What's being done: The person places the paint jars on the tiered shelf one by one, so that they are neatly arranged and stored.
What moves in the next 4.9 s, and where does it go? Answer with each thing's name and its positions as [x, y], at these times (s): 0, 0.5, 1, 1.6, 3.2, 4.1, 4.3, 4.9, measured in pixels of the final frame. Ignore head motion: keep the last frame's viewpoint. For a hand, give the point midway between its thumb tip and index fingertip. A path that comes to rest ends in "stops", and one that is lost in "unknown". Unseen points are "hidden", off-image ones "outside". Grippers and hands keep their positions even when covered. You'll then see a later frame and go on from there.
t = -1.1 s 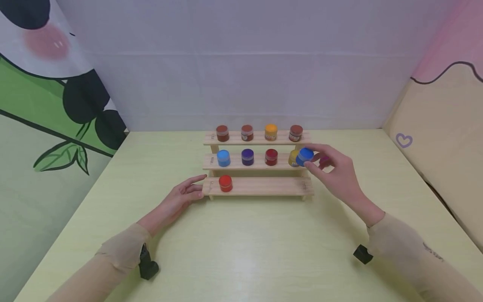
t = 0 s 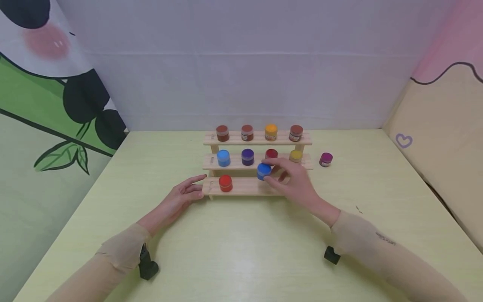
blue paint jar: [264, 171] [254, 175] [250, 177] [247, 182] stops
right hand: [257, 170] [248, 173] [243, 176] [241, 180] [242, 182] [271, 155] [280, 149] [308, 144]

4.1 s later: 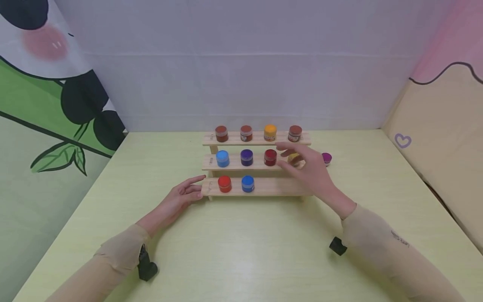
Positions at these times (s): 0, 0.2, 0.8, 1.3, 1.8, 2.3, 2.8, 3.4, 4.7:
magenta paint jar: [325, 159] [325, 159] [325, 159] [325, 159] [325, 159] [325, 159] [325, 159] [326, 156] [325, 142]
right hand: [270, 155] [279, 149] [307, 144] [313, 148] [313, 151] [316, 157] [316, 159] [317, 155] [317, 140]

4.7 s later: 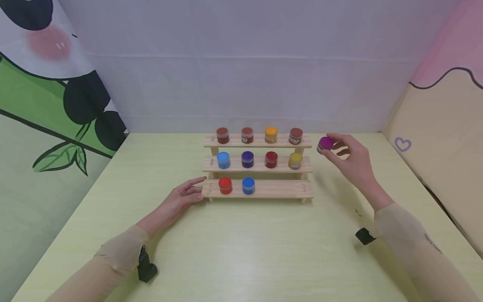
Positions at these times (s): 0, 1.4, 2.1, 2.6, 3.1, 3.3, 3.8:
magenta paint jar: [325, 145] [289, 164] [274, 180] [271, 184] stops
right hand: [317, 143] [283, 164] [269, 179] [265, 182] stops

